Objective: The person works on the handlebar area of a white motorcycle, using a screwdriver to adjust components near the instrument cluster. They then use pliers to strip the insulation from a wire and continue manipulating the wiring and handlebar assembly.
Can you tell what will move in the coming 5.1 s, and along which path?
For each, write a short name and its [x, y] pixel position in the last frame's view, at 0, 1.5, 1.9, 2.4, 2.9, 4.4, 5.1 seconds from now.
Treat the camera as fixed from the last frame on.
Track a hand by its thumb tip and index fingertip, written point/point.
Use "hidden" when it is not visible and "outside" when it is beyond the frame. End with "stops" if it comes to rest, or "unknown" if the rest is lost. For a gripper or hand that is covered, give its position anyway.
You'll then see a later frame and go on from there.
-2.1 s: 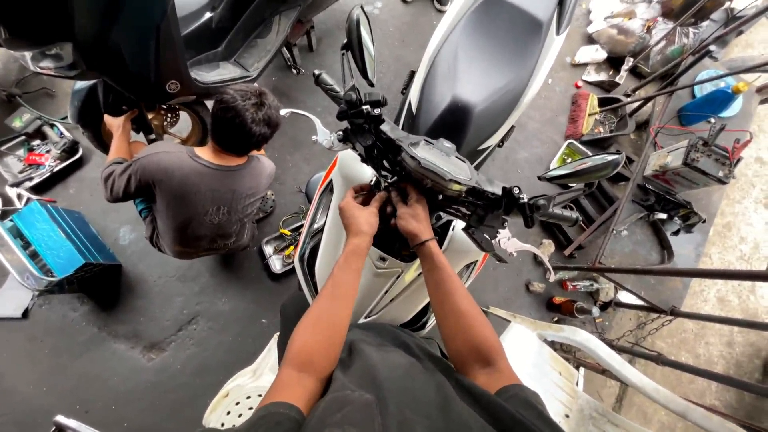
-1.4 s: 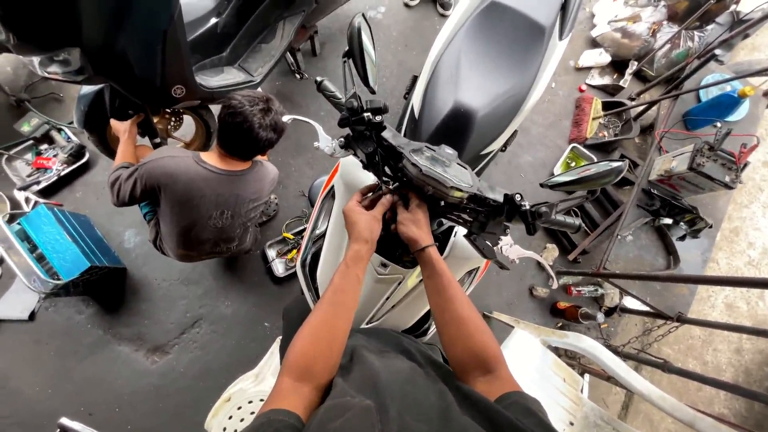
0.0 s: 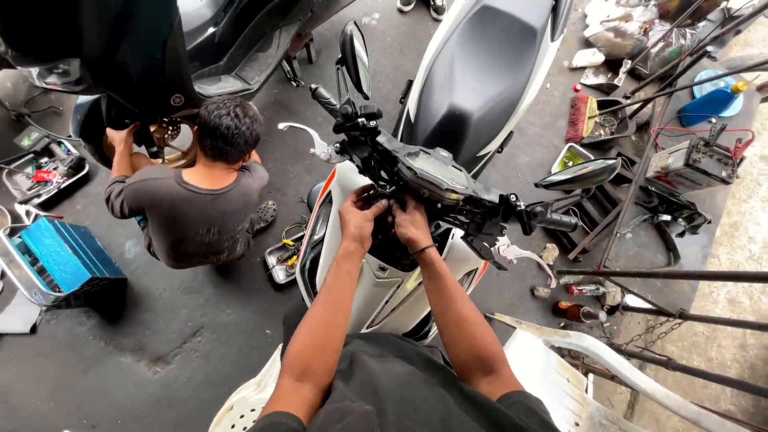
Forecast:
left hand: [388, 201]/[371, 186] [388, 201]/[376, 189] [386, 200]/[371, 187] [389, 200]/[382, 186] [386, 202]/[383, 192] [378, 197]/[374, 185] [373, 193]/[372, 189]

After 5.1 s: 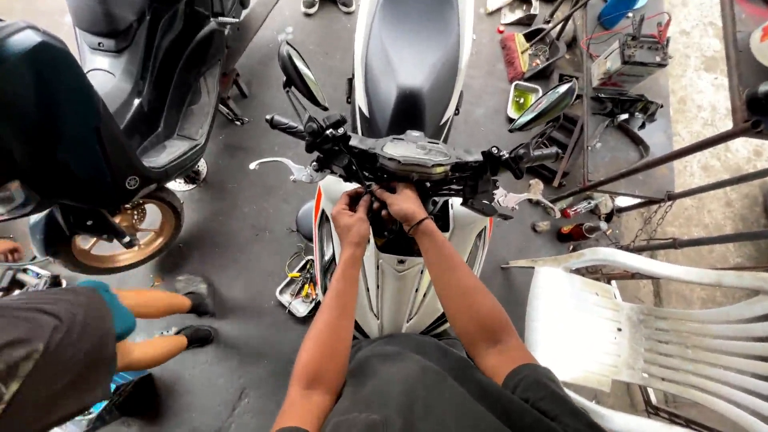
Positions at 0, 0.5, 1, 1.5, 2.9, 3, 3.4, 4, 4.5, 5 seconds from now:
right hand: [373, 189]/[373, 189] [374, 205]/[374, 193] [377, 196]/[390, 186] [370, 202]/[374, 203] [365, 206]/[371, 205] [366, 206]/[374, 205] [364, 202]/[369, 200] [367, 206]/[372, 205] [380, 204]/[376, 196] [383, 193]/[374, 192]

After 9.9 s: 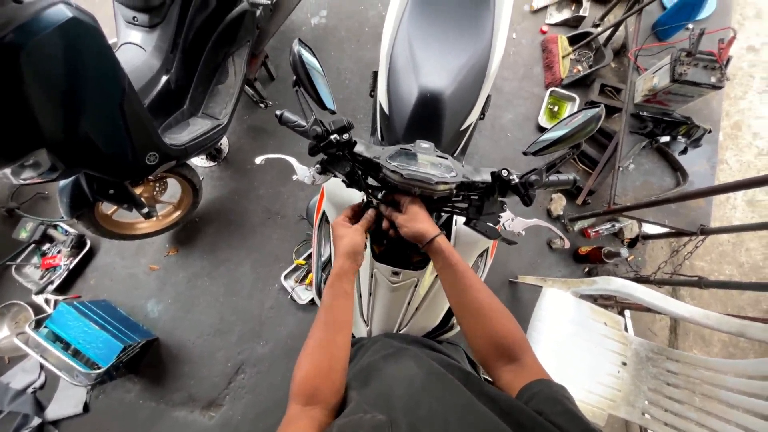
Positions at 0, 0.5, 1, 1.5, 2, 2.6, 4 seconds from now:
left hand: [374, 208]/[369, 202] [376, 211]/[374, 208] [366, 217]/[369, 211] [372, 216]/[373, 211] [371, 209]/[372, 209] [377, 202]/[367, 205] [357, 217]/[355, 233]
right hand: [382, 207]/[378, 207] [379, 219]/[379, 223] [370, 217]/[369, 214] [375, 213]/[370, 213] [376, 216]/[374, 213] [378, 252]/[373, 248] [403, 224]/[414, 213]

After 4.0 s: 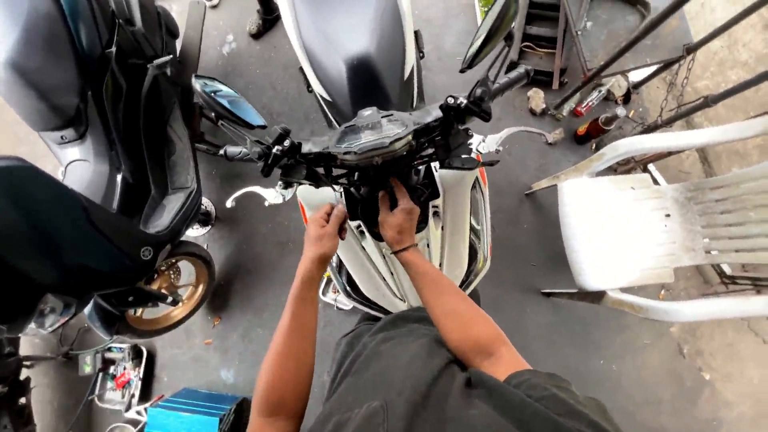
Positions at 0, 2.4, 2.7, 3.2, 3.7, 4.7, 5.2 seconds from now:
yellow-handled pliers: hidden hidden [343, 291] [348, 289] [353, 286] [376, 339] [378, 368]
thin yellow-green wire: hidden [333, 259] [321, 292] [351, 269] [340, 282] [328, 364] [361, 338]
left hand: [342, 204]/[348, 220] [327, 247]/[328, 246] [336, 296]/[336, 298] [362, 287]/[361, 290] [349, 291]/[349, 289] [336, 368]/[339, 363] [364, 346]/[372, 343]

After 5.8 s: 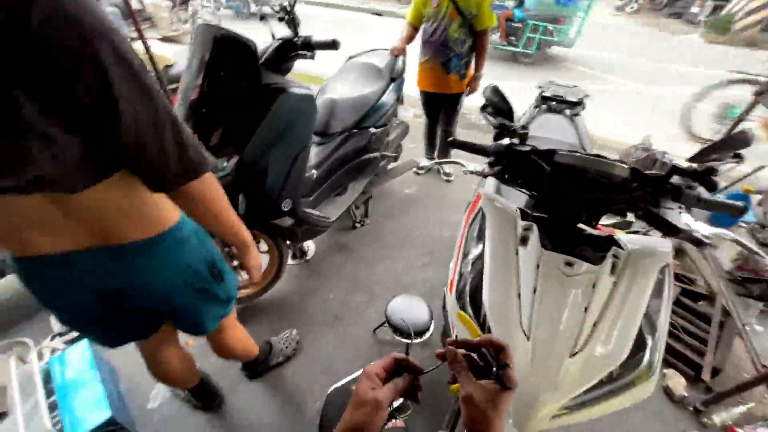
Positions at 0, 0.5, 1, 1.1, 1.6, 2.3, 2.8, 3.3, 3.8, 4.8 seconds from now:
yellow-handled pliers: [478, 348] [480, 356] [503, 338] [505, 339] [511, 368] [549, 357] [561, 370] [610, 409] outside hidden
thin yellow-green wire: [410, 366] [417, 376] [442, 373] [444, 372] [389, 341] [532, 345] [544, 357] [598, 402] [539, 406] outside
left hand: [411, 372]/[419, 371] [426, 381]/[428, 382] [451, 370]/[450, 369] [458, 367]/[455, 364] [407, 341]/[410, 335] [542, 351]/[544, 345] [554, 358]/[558, 352] [610, 405]/[611, 400] [577, 401]/[569, 396] [421, 415]/[402, 339]
right hand: [449, 350]/[473, 347] [444, 363]/[469, 360] [466, 354]/[487, 357] [466, 351]/[491, 355] [519, 396]/[504, 364] [530, 350]/[525, 371] [541, 360]/[540, 377] [581, 400]/[582, 424] [661, 415]/[630, 419] [537, 419]/[523, 425]

